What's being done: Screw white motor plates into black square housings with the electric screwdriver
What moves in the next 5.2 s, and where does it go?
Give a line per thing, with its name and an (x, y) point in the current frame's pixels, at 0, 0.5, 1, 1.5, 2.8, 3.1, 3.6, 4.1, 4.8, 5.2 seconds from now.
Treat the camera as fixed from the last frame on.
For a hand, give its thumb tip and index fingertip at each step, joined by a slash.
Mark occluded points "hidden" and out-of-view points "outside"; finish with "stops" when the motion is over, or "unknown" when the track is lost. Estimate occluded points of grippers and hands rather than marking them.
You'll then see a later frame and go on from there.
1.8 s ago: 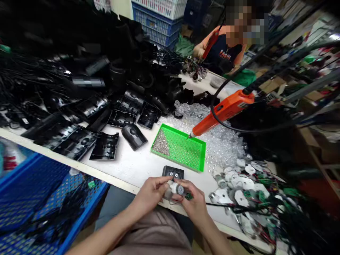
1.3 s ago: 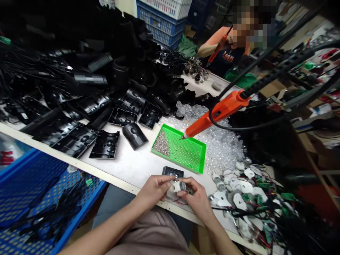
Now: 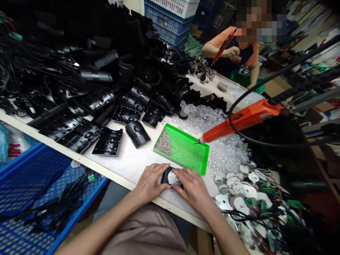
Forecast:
black square housing: (170, 176) (169, 176) (170, 176) (172, 177) (174, 173) (177, 173) (178, 174) (178, 174) (178, 180) (177, 181)
left hand: (171, 185)/(172, 165) (171, 188)/(171, 165) (171, 185)/(170, 166) (175, 196)/(180, 196) (172, 178)/(175, 165) (172, 178)/(177, 163) (174, 178)/(179, 164) (175, 178)/(179, 165) (173, 182)/(180, 172) (173, 183)/(182, 172)
right hand: (174, 183)/(171, 171) (175, 183)/(173, 167) (178, 180)/(172, 172) (180, 180)/(171, 170) (179, 177)/(171, 169) (192, 180)/(187, 173) (177, 194)/(175, 194) (182, 185)/(179, 162) (178, 188)/(179, 168) (178, 187)/(180, 167)

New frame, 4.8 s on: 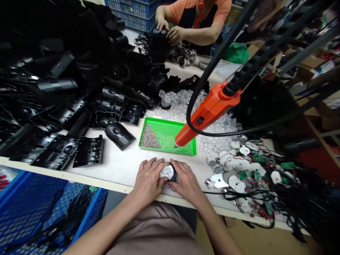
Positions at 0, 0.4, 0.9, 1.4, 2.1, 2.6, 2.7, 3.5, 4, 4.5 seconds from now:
orange electric screwdriver: (208, 112) (208, 112) (208, 112) (208, 112) (208, 112) (171, 95) (201, 97) (225, 148) (212, 148) (227, 159)
left hand: (164, 176)/(169, 165) (164, 177)/(172, 164) (158, 184)/(161, 175) (155, 183)/(162, 178) (152, 155)/(156, 147) (150, 155)/(156, 156) (149, 157)/(156, 156) (161, 178)/(163, 163) (167, 175)/(169, 168) (167, 175)/(169, 167)
right hand: (171, 181)/(169, 161) (171, 180)/(169, 160) (169, 185)/(168, 170) (165, 175)/(162, 172) (197, 143)/(197, 134) (155, 124)/(181, 94) (170, 125)/(191, 100) (212, 160)/(201, 135) (198, 158)/(188, 143) (217, 175)/(201, 140)

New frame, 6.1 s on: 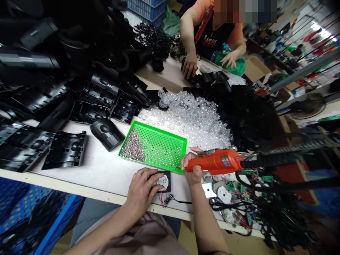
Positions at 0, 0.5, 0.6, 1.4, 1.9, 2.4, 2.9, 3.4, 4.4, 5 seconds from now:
orange electric screwdriver: (214, 162) (251, 194) (230, 197) (219, 175) (215, 166) (224, 171) (190, 191) (187, 208) (221, 169) (191, 200)
left hand: (160, 183)/(163, 175) (160, 184)/(163, 175) (161, 184)/(163, 175) (160, 184)/(163, 176) (159, 186)/(161, 170) (154, 185)/(158, 170) (155, 187)/(158, 172) (154, 187)/(159, 173) (160, 191)/(158, 170) (162, 192)/(159, 171)
right hand: (195, 167)/(188, 152) (232, 198)/(212, 154) (212, 201)/(199, 159) unknown

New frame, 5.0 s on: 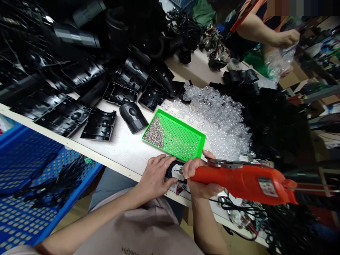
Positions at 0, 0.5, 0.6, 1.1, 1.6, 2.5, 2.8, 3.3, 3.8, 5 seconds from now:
orange electric screwdriver: (240, 181) (246, 181) (247, 181) (253, 180) (282, 138) stops
white motor plate with circuit board and cable: (178, 172) (175, 171) (175, 171) (178, 171) (179, 171) (192, 169) (192, 168) (189, 177) (25, 198) hidden
black square housing: (175, 171) (173, 170) (172, 170) (176, 171) (176, 170) (182, 172) stops
left hand: (177, 179)/(177, 159) (174, 178)/(176, 160) (174, 178)/(177, 160) (178, 180)/(176, 159) (174, 178)/(177, 160) (201, 180)/(192, 160) (202, 186)/(195, 171) (190, 184)/(190, 169) (20, 197)/(60, 183) unknown

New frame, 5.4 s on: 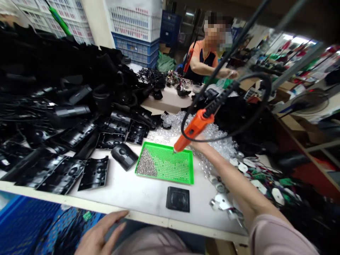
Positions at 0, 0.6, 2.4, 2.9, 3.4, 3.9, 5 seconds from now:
white motor plate with circuit board and cable: hidden hidden hidden (277, 150) (293, 172) (263, 185) (247, 184)
small clear plastic lenses: hidden (180, 208) hidden (175, 192) stops
left hand: (124, 228)/(125, 216) (182, 213)/(186, 211) (206, 209)/(215, 201) (256, 193)/(263, 186) (319, 205)/(287, 168) (311, 199)/(291, 212) (295, 201)/(277, 214)
right hand: (186, 136)/(183, 136) (191, 225)/(182, 218) (289, 181)/(286, 184) (294, 152)/(280, 153) (304, 175)/(294, 178) outside/(337, 210) (301, 194)/(291, 187)

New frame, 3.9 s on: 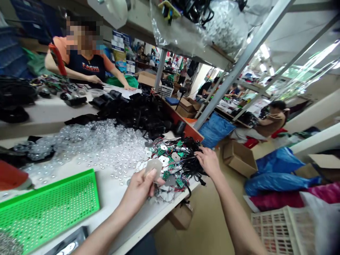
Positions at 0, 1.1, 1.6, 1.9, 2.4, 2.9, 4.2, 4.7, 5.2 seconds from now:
white motor plate with circuit board and cable: (154, 169) (139, 178) (124, 210) (112, 217) (103, 225) (106, 214) outside outside hidden
left hand: (157, 168)/(161, 182) (137, 182)/(146, 196) (124, 218)/(133, 231) (110, 217)/(118, 221) (106, 223)/(113, 221) (104, 213)/(108, 217) outside outside unknown
right hand: (199, 153)/(195, 153) (179, 156)/(175, 154) (179, 143)/(181, 139) (181, 134)/(181, 135) (189, 146)/(189, 153) outside (105, 245)/(90, 246) outside outside

